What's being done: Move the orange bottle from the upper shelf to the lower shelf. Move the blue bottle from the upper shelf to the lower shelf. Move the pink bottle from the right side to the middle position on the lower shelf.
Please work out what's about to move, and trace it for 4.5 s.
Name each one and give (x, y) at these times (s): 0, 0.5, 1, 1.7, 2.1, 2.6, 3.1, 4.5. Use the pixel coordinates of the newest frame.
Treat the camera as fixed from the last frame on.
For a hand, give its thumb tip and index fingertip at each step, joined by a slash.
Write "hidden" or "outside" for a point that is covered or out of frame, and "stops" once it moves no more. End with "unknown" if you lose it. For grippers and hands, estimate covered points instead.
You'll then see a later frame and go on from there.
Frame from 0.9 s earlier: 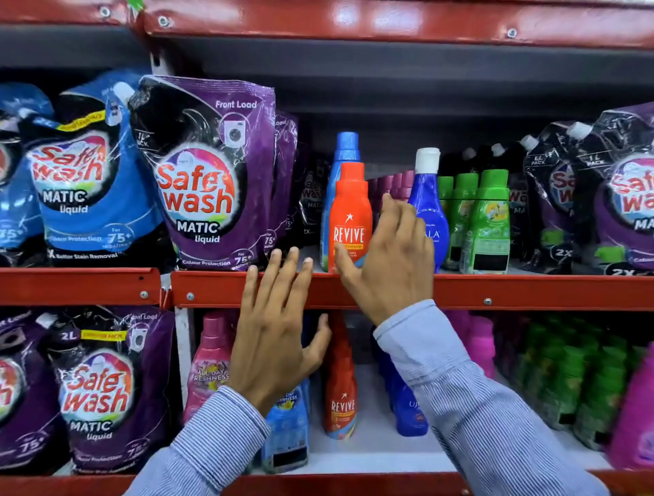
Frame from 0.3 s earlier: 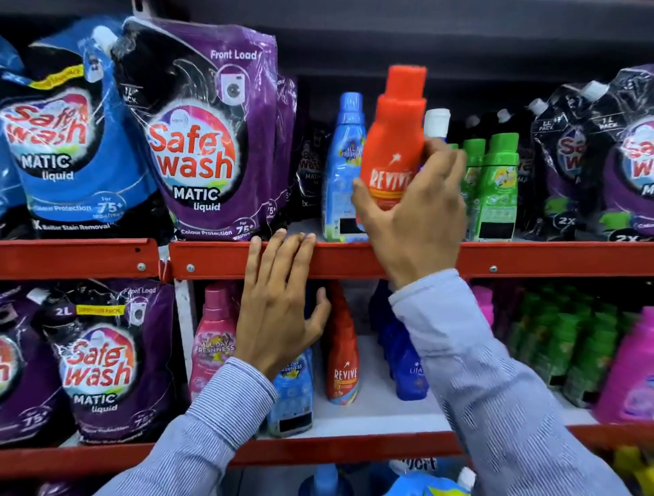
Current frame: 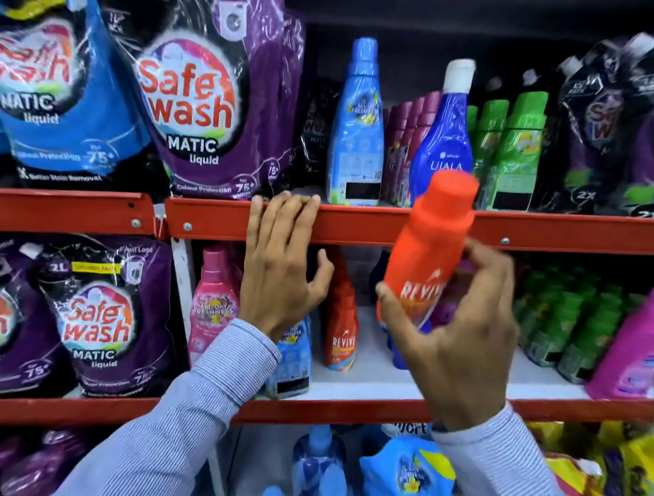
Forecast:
orange Revive bottle: (427, 251) (350, 339) (348, 350) stops
dark blue Ujala bottle with white cap: (446, 143) (446, 143) (446, 143) (446, 143) (461, 128) (506, 265) (412, 342) (411, 347)
left hand: (317, 247)/(306, 195) (310, 250)/(306, 194) (309, 247)/(307, 193) (391, 244)/(380, 189) (390, 244)/(380, 192) (390, 243)/(381, 194) (388, 241)/(378, 193) (495, 443)/(473, 396)
right hand: (386, 283)/(456, 246) (332, 364)/(363, 337) (340, 358)/(373, 332) (418, 168)/(496, 125) (425, 154)/(497, 113) (465, 300)/(533, 258) (389, 367)/(426, 337) (589, 376)/outside

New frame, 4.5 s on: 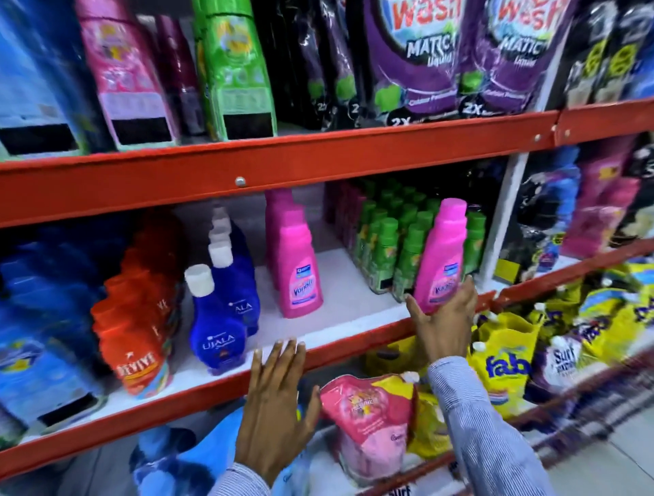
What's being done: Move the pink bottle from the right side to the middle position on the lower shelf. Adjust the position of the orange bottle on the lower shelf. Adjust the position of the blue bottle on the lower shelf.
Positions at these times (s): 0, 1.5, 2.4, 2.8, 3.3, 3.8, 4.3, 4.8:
dark blue Ujala bottle with white cap: (215, 322) (215, 322) (215, 322) (215, 322) (215, 322) (215, 322) (215, 321) (229, 317)
pink Vanish bottle: (442, 258) (313, 276) stops
left hand: (314, 392)/(300, 349) (299, 402)/(290, 353) (111, 407)/(106, 371) (98, 406)/(110, 364) (113, 404)/(105, 362) (148, 406)/(150, 369) (208, 373)/(201, 333) (226, 373)/(218, 323)
right hand: (406, 297)/(465, 281) (291, 320)/(333, 291) (145, 389)/(172, 345) (160, 382)/(149, 350) (166, 383)/(154, 354) (234, 364)/(220, 358) (241, 354)/(240, 320) (254, 348)/(257, 312)

